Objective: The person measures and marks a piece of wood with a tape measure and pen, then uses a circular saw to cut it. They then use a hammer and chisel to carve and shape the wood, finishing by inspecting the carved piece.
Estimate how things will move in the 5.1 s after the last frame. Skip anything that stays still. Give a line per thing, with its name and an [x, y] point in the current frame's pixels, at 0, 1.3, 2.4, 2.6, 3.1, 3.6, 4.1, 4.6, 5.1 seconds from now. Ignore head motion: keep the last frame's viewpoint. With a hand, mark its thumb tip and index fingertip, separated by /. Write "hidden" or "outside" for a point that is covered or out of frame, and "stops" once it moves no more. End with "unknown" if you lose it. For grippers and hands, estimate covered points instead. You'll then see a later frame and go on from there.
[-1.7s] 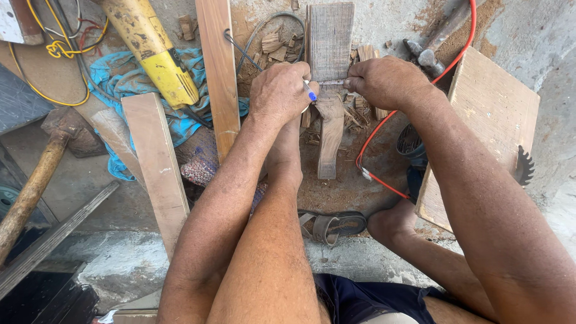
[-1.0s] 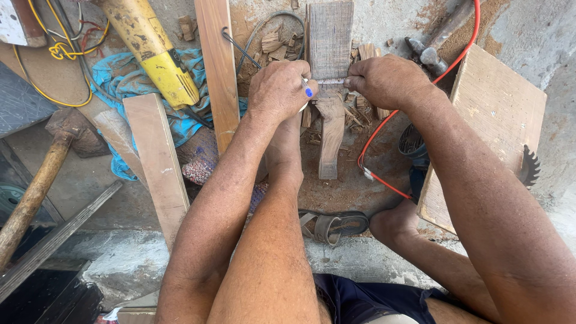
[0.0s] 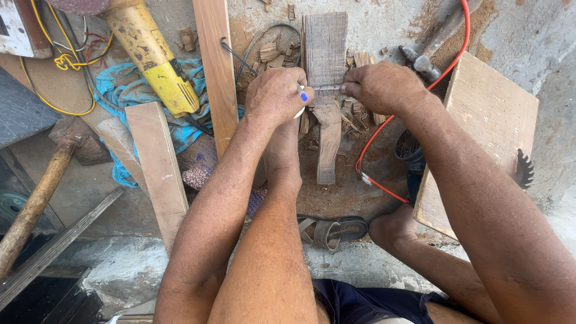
blue and white tape measure: [300, 111] [294, 58] [298, 55] [298, 55] [293, 51] [322, 33] stops
blue ballpoint pen: [303, 94] [297, 31] [289, 35] [289, 35] [259, 49] [292, 57] [296, 54] stops
left hand: [310, 93]/[301, 90] [308, 37]/[297, 38] [317, 24]/[304, 29] [316, 22]/[304, 23] [286, 10]/[289, 16] [311, 43]/[308, 34] stops
right hand: [343, 90]/[349, 85] [341, 33]/[349, 31] stops

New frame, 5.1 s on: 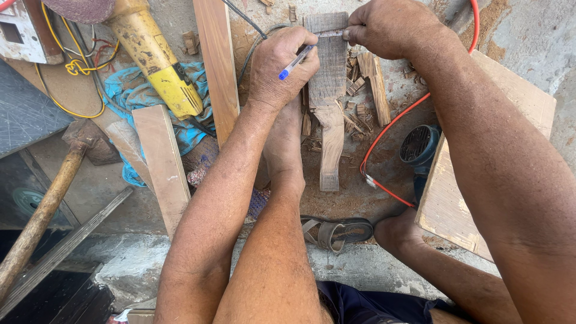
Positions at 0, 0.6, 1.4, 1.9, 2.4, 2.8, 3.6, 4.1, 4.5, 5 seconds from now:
blue and white tape measure: [328, 34] [327, 34] [326, 33] [331, 34] [330, 36] [290, 81] [210, 193] [243, 137] stops
blue ballpoint pen: [296, 62] [295, 63] [294, 59] [297, 58] [282, 55] [275, 90] [183, 193] [230, 106] [216, 95] [293, 72]
long polished wooden plank: [219, 72] [219, 72] [219, 72] [219, 72] [219, 72] [219, 72] [219, 72] [223, 68] [247, 71] [314, 55]
left hand: [313, 50]/[311, 42] [312, 51]/[310, 46] [312, 47]/[310, 42] [314, 48]/[312, 43] [305, 47]/[306, 41] [302, 91]/[290, 64] [201, 192]/[179, 171] [248, 106]/[214, 92] [276, 82]/[222, 23] [335, 68]/[302, 29]
right hand: [346, 35]/[353, 34] [346, 34]/[353, 33] [347, 34]/[353, 33] [348, 35]/[354, 31] [348, 37]/[355, 36] [337, 78]/[355, 74] [304, 190]/[302, 175] [317, 157]/[317, 145] [293, 177]/[307, 140] [315, 166]/[339, 138]

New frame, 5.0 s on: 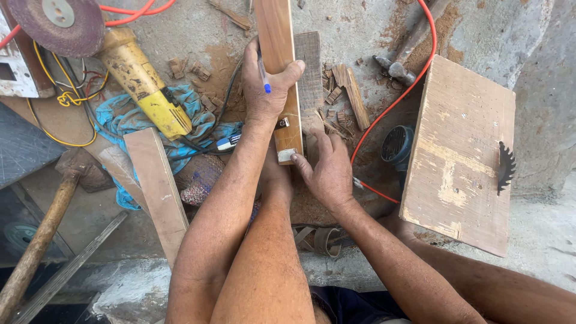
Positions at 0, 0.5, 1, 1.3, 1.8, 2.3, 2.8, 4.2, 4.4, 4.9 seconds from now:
blue ballpoint pen: [264, 75] [253, 72] [249, 71] [250, 73] [252, 76] [249, 78] [250, 75] [262, 104] [270, 102] [271, 108]
long polished wooden plank: [278, 54] [276, 52] [276, 51] [276, 53] [275, 52] [274, 48] [274, 47] [266, 58] [271, 61] [274, 63]
rough partly carved wood piece: [311, 103] [309, 100] [309, 101] [310, 101] [308, 101] [309, 100] [310, 98] [312, 120] stops
left hand: [300, 67]/[268, 37] [299, 66]/[266, 42] [300, 69]/[263, 41] [299, 70]/[261, 42] [299, 70]/[261, 43] [276, 54]/[262, 40] [276, 54]/[262, 41] [295, 100]/[273, 88] [295, 105]/[268, 82] [299, 104]/[262, 83]
right hand: [295, 159]/[314, 131] [288, 147]/[304, 116] [289, 151]/[306, 117] [290, 154]/[306, 117] [289, 153]/[304, 118] [290, 152]/[304, 118] [290, 151]/[304, 118] [300, 172]/[310, 138] [301, 174]/[311, 139] [298, 167]/[316, 134]

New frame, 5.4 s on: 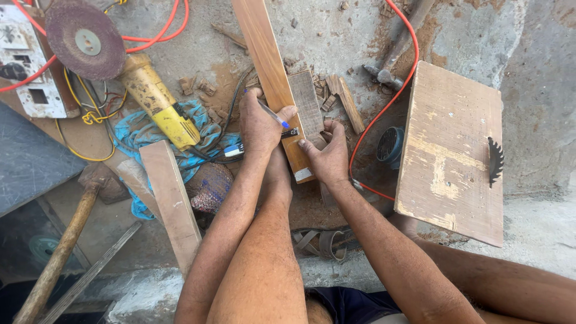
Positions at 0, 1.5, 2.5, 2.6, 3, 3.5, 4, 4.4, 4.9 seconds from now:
blue ballpoint pen: [272, 112] [227, 153] stops
long polished wooden plank: [271, 70] [266, 69] [267, 56] [269, 56] [267, 62] stops
left hand: [295, 110]/[260, 92] [293, 152]/[269, 94] [298, 149]/[273, 89] [299, 148]/[272, 91] [296, 144]/[272, 97] [294, 144]/[268, 100] [293, 144]/[268, 100] [294, 143]/[270, 100] [297, 145]/[274, 98]

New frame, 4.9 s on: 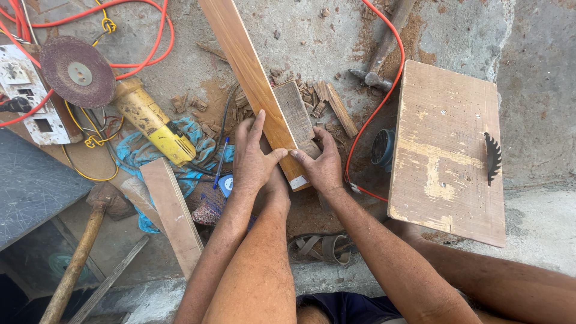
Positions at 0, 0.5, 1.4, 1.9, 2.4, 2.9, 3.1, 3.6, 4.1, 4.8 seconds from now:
long polished wooden plank: [252, 78] [252, 73] [244, 68] [241, 69] [249, 79] [251, 78] [256, 80] [261, 78] stops
rough partly carved wood piece: [302, 134] [307, 134] [304, 138] [290, 241] stops
circular saw with plywood base: [440, 153] [440, 153] [440, 153] [443, 149] [456, 165] [433, 150] [393, 153] [356, 156] [345, 154] [345, 151]
left hand: [289, 153]/[262, 110] [292, 154]/[275, 106] [290, 147]/[273, 98] [288, 151]/[272, 103] [293, 162]/[278, 115] [293, 161]/[282, 117] [295, 156]/[283, 115] [281, 140]/[287, 107] [284, 135]/[286, 106] [284, 133]/[286, 106]
right hand: [292, 153]/[315, 129] [291, 153]/[315, 128] [297, 157]/[318, 130] [434, 210]/[413, 202] [461, 203]/[447, 194] [493, 193]/[485, 157] [436, 211]/[443, 162] [382, 206]/[381, 167] [369, 201]/[368, 166] [369, 193]/[367, 163]

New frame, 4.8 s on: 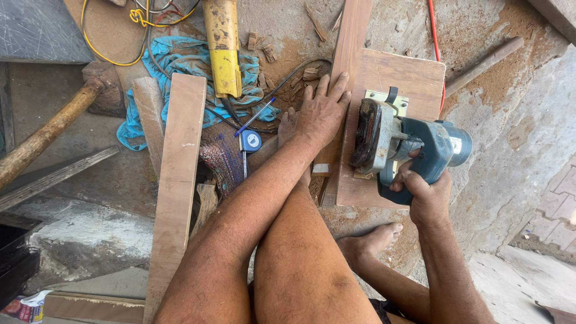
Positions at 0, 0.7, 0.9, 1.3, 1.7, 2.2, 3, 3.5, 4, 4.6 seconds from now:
circular saw with plywood base: [402, 138] [405, 135] [406, 134] [404, 132] [403, 131] [403, 129] [403, 126] stops
right hand: [407, 175]/[412, 154] [409, 170]/[414, 151] [408, 168]/[414, 149] [407, 168]/[412, 149] [405, 167]/[411, 149] [403, 166]/[407, 149] [400, 164]/[405, 149] [398, 163]/[403, 148] stops

